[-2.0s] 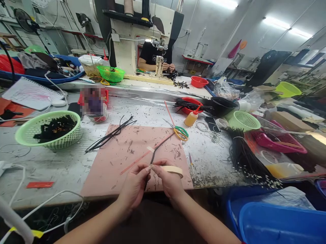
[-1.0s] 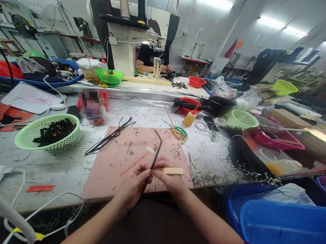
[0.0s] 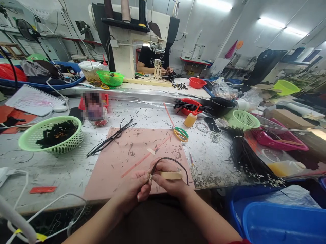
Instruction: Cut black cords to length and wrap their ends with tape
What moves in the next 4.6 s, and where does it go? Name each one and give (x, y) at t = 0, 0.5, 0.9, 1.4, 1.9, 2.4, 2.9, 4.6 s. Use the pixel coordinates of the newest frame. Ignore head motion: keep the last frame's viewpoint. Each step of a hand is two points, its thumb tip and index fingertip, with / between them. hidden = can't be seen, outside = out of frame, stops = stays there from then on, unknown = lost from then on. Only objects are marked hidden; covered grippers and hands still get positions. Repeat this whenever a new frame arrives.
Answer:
black cord: (154, 166) (154, 166) (159, 166) (143, 156) (136, 154) (120, 153) (62, 201) (146, 159)
roll of beige masking tape: (171, 176) (171, 174) (175, 173) (195, 163) (207, 157) (207, 157) (207, 157) hidden
scissors with green and yellow handles: (179, 134) (179, 134) (179, 134) (179, 134) (172, 140) (140, 170) (101, 177) (176, 133)
left hand: (152, 173)/(149, 183) (152, 170)/(153, 179) (156, 177)/(152, 185) (144, 162)/(142, 168) (136, 161)/(136, 165) (116, 158)/(118, 163) (80, 167)/(81, 171) (119, 182)/(117, 186)
right hand: (152, 176)/(152, 177) (152, 170)/(152, 174) (157, 173)/(154, 175) (198, 143)/(202, 147) (174, 143)/(170, 134) (139, 179)/(135, 171) (102, 182)/(103, 183) (173, 136)/(172, 130)

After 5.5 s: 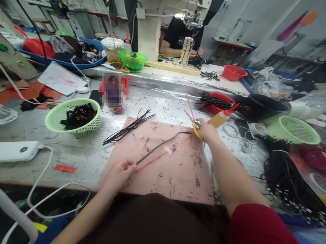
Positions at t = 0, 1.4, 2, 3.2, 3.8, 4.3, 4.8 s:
black cord: (158, 146) (179, 158) (173, 160) (177, 161) (179, 163) (180, 169) (183, 167)
roll of beige masking tape: hidden (193, 166) (212, 182) (200, 180) (202, 183) (203, 185) (199, 181)
scissors with green and yellow handles: (196, 129) (204, 135) stops
left hand: (136, 164)/(135, 167) (179, 169)/(175, 170) (173, 167)/(169, 167) (175, 171)/(173, 171) (178, 174)/(173, 176) (180, 177)/(175, 182) (178, 177)/(174, 182)
right hand: (195, 130)/(197, 123) (195, 163)/(193, 160) (187, 168)/(183, 168) (176, 170)/(179, 167) (176, 171)/(179, 175) (178, 175)/(176, 177) (174, 173)/(170, 173)

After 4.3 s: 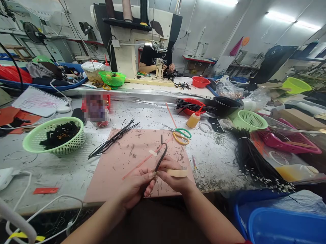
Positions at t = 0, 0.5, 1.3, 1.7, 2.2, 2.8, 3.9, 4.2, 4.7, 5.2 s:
black cord: (158, 165) (162, 164) (129, 147) (87, 190) (72, 195) (69, 198) (182, 197) (195, 185) (196, 160) (176, 163)
roll of beige masking tape: (177, 174) (176, 173) (200, 155) (207, 150) (207, 150) (207, 150) (207, 150) (207, 150) (205, 143) (201, 157)
scissors with green and yellow handles: (179, 136) (179, 136) (179, 136) (165, 139) (105, 171) (90, 176) (223, 207) (229, 190) (225, 179) (225, 179)
left hand: (157, 171)/(155, 178) (158, 172)/(156, 178) (129, 155)/(129, 159) (105, 157)/(106, 159) (89, 161)/(91, 164) (82, 164)/(85, 167) (178, 212)/(173, 209) (200, 198)/(193, 199) (202, 171)/(191, 168) (191, 167)/(185, 167)
right hand: (157, 171)/(155, 173) (155, 171)/(152, 172) (188, 137)/(188, 135) (166, 142)/(164, 134) (111, 177)/(111, 174) (98, 180)/(103, 182) (199, 189)/(198, 168) (210, 178)/(213, 167) (207, 138)/(204, 144) (195, 153)/(197, 155)

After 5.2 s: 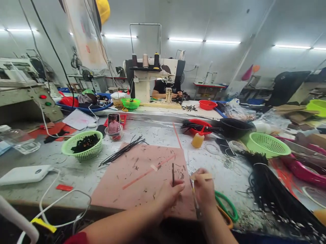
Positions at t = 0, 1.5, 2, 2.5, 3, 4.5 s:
black cord: (173, 178) (176, 177) (178, 179) (183, 183) (183, 185) (210, 204)
roll of beige masking tape: (202, 177) (202, 191) (203, 194) (205, 196) (204, 193) (240, 176)
scissors with green and yellow handles: (222, 207) (222, 207) (222, 207) (222, 207) (222, 207) outside
left hand: (187, 183)/(182, 184) (181, 186)/(179, 188) (179, 180)/(178, 185) (183, 189)/(177, 188) (183, 186)/(180, 194) (211, 209)/(202, 209)
right hand: (195, 172)/(198, 174) (178, 180)/(179, 182) (181, 182)/(180, 181) (182, 184)/(185, 190) (183, 185)/(185, 189) outside/(230, 233)

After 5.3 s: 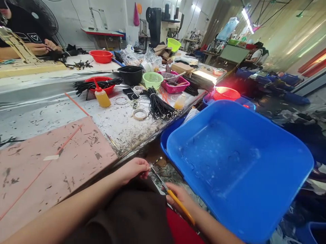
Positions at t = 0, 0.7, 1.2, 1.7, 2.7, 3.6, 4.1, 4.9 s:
black cord: (150, 169) (130, 173) (47, 201) (75, 178) (154, 168) (65, 182) (36, 188) (54, 182)
scissors with green and yellow handles: (171, 194) (141, 166) (41, 196) (105, 197) (173, 191) (62, 162) (67, 129) (72, 134)
left hand: (152, 168)/(149, 171) (133, 176)/(128, 174) (45, 202)/(42, 206) (78, 174)/(78, 179) (155, 168)/(154, 170) (52, 205)/(59, 205) outside outside
right hand: (163, 199)/(161, 194) (133, 174)/(135, 158) (49, 203)/(47, 187) (104, 204)/(107, 194) (164, 192)/(164, 198) (85, 163)/(76, 152) (84, 133)/(78, 127) (89, 136)/(88, 129)

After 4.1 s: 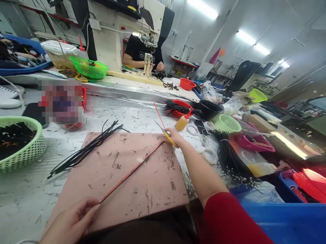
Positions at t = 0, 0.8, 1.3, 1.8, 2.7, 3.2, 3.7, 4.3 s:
black cord: (131, 172) (139, 173) (138, 171) (116, 161) (139, 154) (143, 163) (141, 172) (139, 169)
roll of beige masking tape: (210, 157) (210, 157) (210, 157) (210, 157) (208, 153) (169, 179) (159, 195) (160, 182)
left hand: (103, 205)/(100, 207) (100, 211)/(100, 218) (99, 214)/(101, 216) (92, 187)/(89, 191) (130, 171)/(128, 174) (139, 181)/(137, 184) (139, 188)/(137, 188) (135, 184)/(135, 184)
right hand: (166, 141)/(163, 132) (166, 144)/(165, 137) (166, 143)/(165, 137) (167, 142)/(168, 136) (206, 145)/(206, 151) (157, 180)/(158, 181) (140, 193)/(140, 196) (137, 185)/(141, 186)

